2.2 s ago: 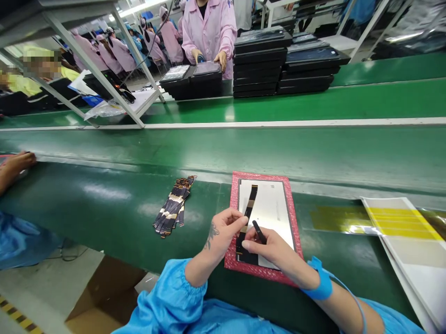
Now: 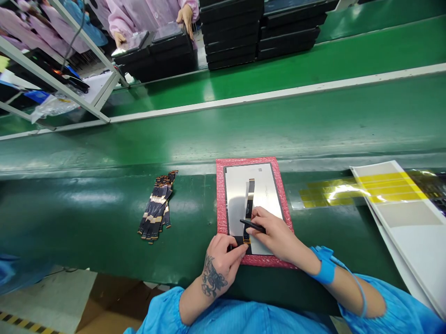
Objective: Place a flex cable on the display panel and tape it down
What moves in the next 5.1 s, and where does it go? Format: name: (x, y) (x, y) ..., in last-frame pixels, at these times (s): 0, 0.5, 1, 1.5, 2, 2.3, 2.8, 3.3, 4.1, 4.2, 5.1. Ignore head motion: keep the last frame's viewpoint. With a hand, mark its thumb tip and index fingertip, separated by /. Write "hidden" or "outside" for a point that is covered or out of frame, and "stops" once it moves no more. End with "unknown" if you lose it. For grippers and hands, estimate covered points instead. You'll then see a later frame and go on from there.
black tweezers: (253, 225) (253, 226) (252, 226) (252, 227) (250, 231) (250, 232) (303, 193) (353, 186) (342, 186) (342, 187) (355, 186)
left hand: (240, 249)/(248, 245) (241, 250)/(248, 245) (241, 250)/(248, 246) (240, 249)/(248, 245) (241, 256)/(247, 244) (241, 255)/(247, 242) (238, 252)/(248, 241) (287, 223)/(293, 207) (300, 225)/(303, 202) stops
right hand: (249, 227)/(255, 235) (249, 228)/(254, 234) (248, 228)/(253, 235) (249, 230)/(253, 236) (252, 233)/(253, 240) (250, 233)/(252, 239) (293, 196)/(285, 204) (334, 184)/(322, 182) (328, 185)/(323, 186) (327, 185)/(323, 187) (340, 184)/(335, 186)

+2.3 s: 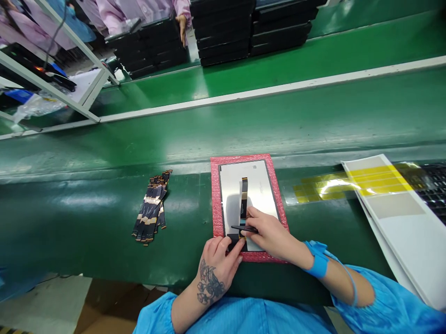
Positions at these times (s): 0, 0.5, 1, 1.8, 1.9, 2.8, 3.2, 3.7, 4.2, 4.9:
black tweezers: (245, 229) (296, 188) (343, 180) (333, 181) (333, 182) (345, 180) (352, 214) (280, 238) (275, 235) (276, 235)
small piece of yellow tape: hidden hidden hidden hidden hidden (317, 180) (317, 211) (246, 241) stops
left hand: (237, 252)/(242, 239) (234, 250)/(243, 238) (281, 218)/(286, 202) (294, 220)/(296, 197) (295, 219)/(297, 197) (294, 219)/(296, 197) (258, 217)/(264, 198) (233, 247)/(235, 221) stops
right hand: (246, 230)/(248, 235) (286, 191)/(279, 200) (325, 179)/(314, 177) (319, 180)/(315, 181) (319, 179)/(316, 182) (330, 179)/(326, 180) (330, 210)/(334, 208) (267, 238)/(275, 233) (261, 236)/(269, 231) (262, 235)/(268, 232)

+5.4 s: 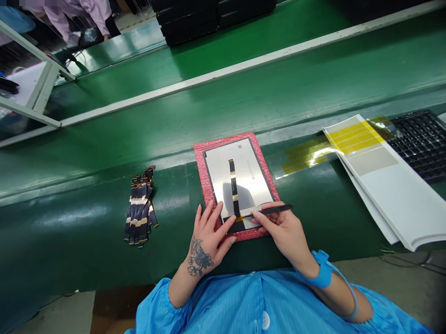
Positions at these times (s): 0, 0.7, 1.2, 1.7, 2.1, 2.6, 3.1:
black tweezers: (269, 211) (277, 211) (281, 214) (282, 214) (282, 214) (290, 215) (309, 208)
left hand: (230, 234)/(234, 217) (236, 238)/(239, 218) (254, 250)/(243, 218) (257, 243)/(243, 215) (255, 236)/(244, 212) (255, 236)/(238, 209) (214, 234)/(204, 208)
right hand: (255, 212)/(261, 209) (261, 212)/(269, 209) (265, 214)/(272, 210) (266, 213)/(272, 210) (267, 214)/(273, 211) (276, 213)/(279, 210) (291, 208)/(296, 204)

